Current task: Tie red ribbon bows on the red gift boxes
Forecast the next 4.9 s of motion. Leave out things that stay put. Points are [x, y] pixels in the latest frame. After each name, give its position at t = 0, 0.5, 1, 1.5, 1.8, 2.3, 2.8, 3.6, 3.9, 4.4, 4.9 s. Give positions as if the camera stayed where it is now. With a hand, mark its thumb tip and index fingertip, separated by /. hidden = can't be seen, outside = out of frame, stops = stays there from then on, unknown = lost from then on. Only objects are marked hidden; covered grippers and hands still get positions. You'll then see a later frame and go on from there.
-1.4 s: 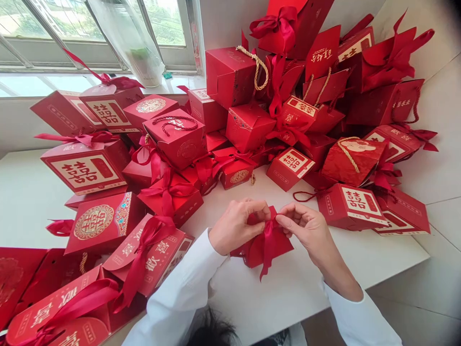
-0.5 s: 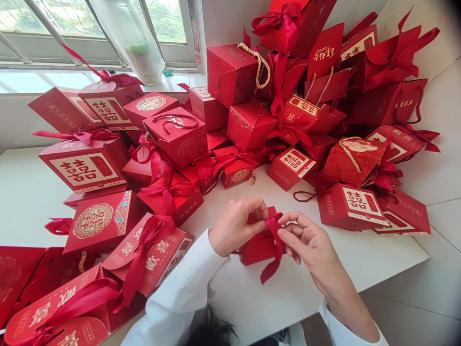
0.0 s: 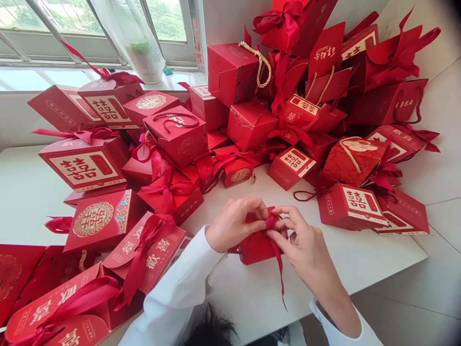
red satin ribbon: [272, 225] [271, 227] [271, 225] [266, 228] [266, 228] [266, 230] [263, 231] [257, 230] stops
left hand: [269, 223]/[268, 225] [265, 223]/[266, 224] [270, 222]/[267, 223] [257, 216]/[263, 219] [263, 218]/[265, 217] [261, 227]/[262, 214] [260, 225]/[259, 210] [237, 225]/[244, 212] [231, 228]/[238, 218] [236, 225]/[242, 219] [237, 225]/[247, 221]
right hand: [272, 230]/[271, 219] [274, 229]/[276, 210] [271, 228]/[271, 207] [271, 225]/[265, 226] [272, 225]/[266, 228] [273, 227]/[266, 230] [271, 226]/[267, 230] [273, 225]/[269, 231] [275, 225]/[272, 233] [272, 233]/[264, 220] [261, 218]/[262, 223]

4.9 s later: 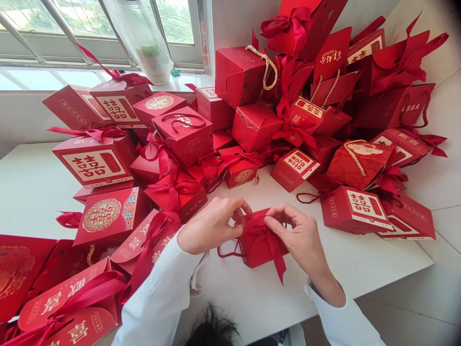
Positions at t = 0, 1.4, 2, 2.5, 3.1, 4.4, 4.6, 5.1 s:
red satin ribbon: [261, 228] [267, 229] [273, 231] [268, 229] [267, 228] [283, 220] [297, 217] [280, 210]
left hand: [241, 225]/[251, 221] [263, 235]/[254, 233] [262, 241]/[259, 244] [258, 229]/[248, 231] [253, 226]/[247, 232] [268, 232]/[267, 231] [268, 230]/[263, 231] [270, 233]/[266, 233]
right hand: [265, 218]/[267, 223] [277, 226]/[276, 229] [277, 225]/[277, 229] [279, 225]/[278, 227] [279, 225]/[279, 226] [301, 211]/[299, 216] [335, 203]/[330, 205] [286, 214]/[281, 210]

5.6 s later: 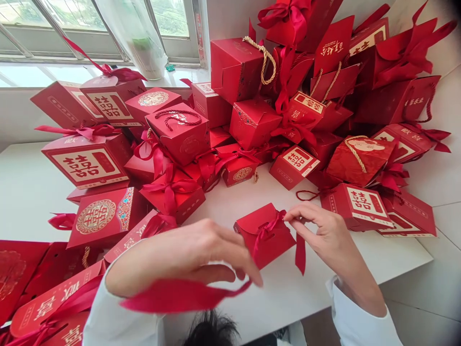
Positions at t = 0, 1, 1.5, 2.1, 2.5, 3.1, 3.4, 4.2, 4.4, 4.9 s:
red satin ribbon: [259, 244] [265, 233] [278, 228] [282, 228] [286, 229] [272, 229] [256, 238] [274, 231] [269, 229] [265, 235]
left hand: [239, 266]/[262, 291] [249, 250]/[246, 258] [279, 243]/[276, 243] [274, 227]/[287, 220] [281, 231]/[293, 223] [264, 221]/[273, 214] [228, 272]/[239, 292] [256, 230]/[256, 243] [260, 220]/[263, 231] [264, 223]/[263, 232]
right hand: [295, 219]/[287, 224] [283, 226]/[281, 229] [289, 225]/[284, 217] [293, 232]/[286, 219] [292, 235]/[287, 220] [293, 232]/[284, 225] [292, 222]/[289, 215] [295, 221]/[291, 211] [297, 224]/[295, 221] [274, 232]/[275, 241]

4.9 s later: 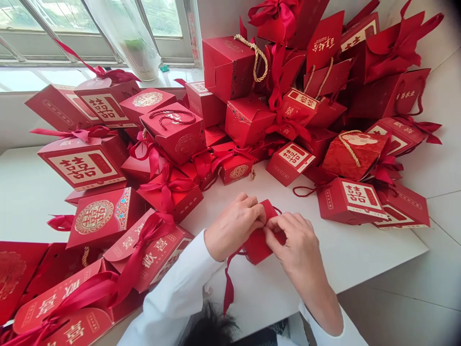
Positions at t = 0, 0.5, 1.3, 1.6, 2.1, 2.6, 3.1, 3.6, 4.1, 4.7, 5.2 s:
small red gift box with cord handles: [261, 236] [265, 235] [269, 233] [268, 233] [268, 234] [265, 237] [270, 241] [269, 240] [271, 241] [274, 248] [273, 247]
red satin ribbon: [261, 231] [259, 237] [262, 238] [260, 238] [259, 238] [265, 235] [277, 229] [314, 223] [346, 224] [309, 214] [279, 200]
left hand: [260, 219]/[260, 228] [266, 221]/[266, 226] [267, 223]/[267, 229] [268, 218]/[264, 226] [269, 224]/[263, 228] [272, 229]/[264, 230] [271, 225]/[273, 229] [277, 227]/[269, 231] [275, 202]/[274, 228] [279, 203]/[268, 234] [277, 216]/[266, 232]
right hand: [270, 227]/[271, 236] [277, 222]/[277, 231] [281, 220]/[278, 227] [282, 219]/[280, 222] [278, 222]/[274, 226] [287, 222]/[282, 207] [298, 218]/[299, 195] [364, 208]/[370, 178] [387, 219]/[405, 191] [316, 210]/[331, 181] [283, 203]/[286, 175]

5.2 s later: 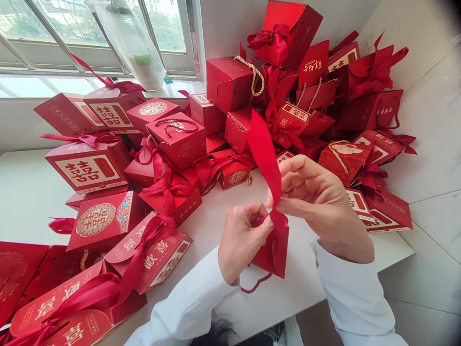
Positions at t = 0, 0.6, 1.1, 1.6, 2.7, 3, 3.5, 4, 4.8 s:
red satin ribbon: [275, 202] [270, 202] [259, 197] [256, 208] [276, 215] [277, 221] [262, 218] [273, 216] [270, 228]
left hand: [274, 218]/[264, 233] [271, 211]/[265, 208] [257, 195]/[252, 216] [278, 237]/[268, 244] [273, 208]/[278, 239] [276, 209]/[282, 220] [280, 212]/[283, 221] [268, 235]/[273, 228] [277, 256]/[265, 252]
right hand: [278, 203]/[280, 179] [274, 198]/[274, 177] [269, 211]/[268, 196] [262, 221]/[256, 204] [311, 190]/[306, 192] [324, 204]/[318, 204] [277, 236]/[278, 211] [282, 221]/[290, 215] [278, 233]/[279, 227]

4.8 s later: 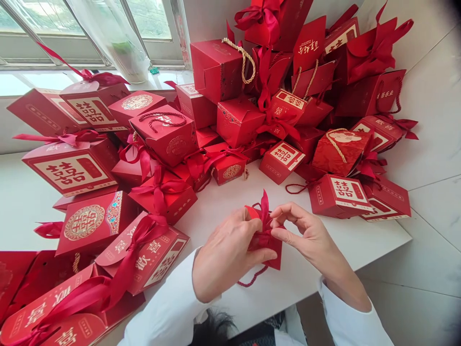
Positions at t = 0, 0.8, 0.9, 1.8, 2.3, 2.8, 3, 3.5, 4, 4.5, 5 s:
red satin ribbon: [264, 223] [259, 231] [259, 232] [263, 229] [262, 229] [261, 229] [264, 229] [246, 242] [264, 236] [264, 231] [261, 229]
left hand: [272, 252]/[260, 248] [238, 239]/[235, 248] [238, 237]/[233, 247] [247, 238]/[242, 244] [249, 241]/[241, 248] [251, 224]/[249, 235] [267, 222]/[259, 231] [216, 256]/[209, 255] [257, 228]/[244, 241] [258, 233]/[246, 242] [246, 229]/[238, 237]
right hand: [272, 228]/[273, 221] [277, 227]/[278, 225] [277, 227]/[277, 224] [281, 227]/[277, 227] [286, 223]/[283, 221] [282, 222]/[276, 222] [283, 222]/[277, 223] [286, 222]/[282, 223] [272, 232]/[277, 240] [281, 231]/[275, 238] [286, 226]/[274, 232]

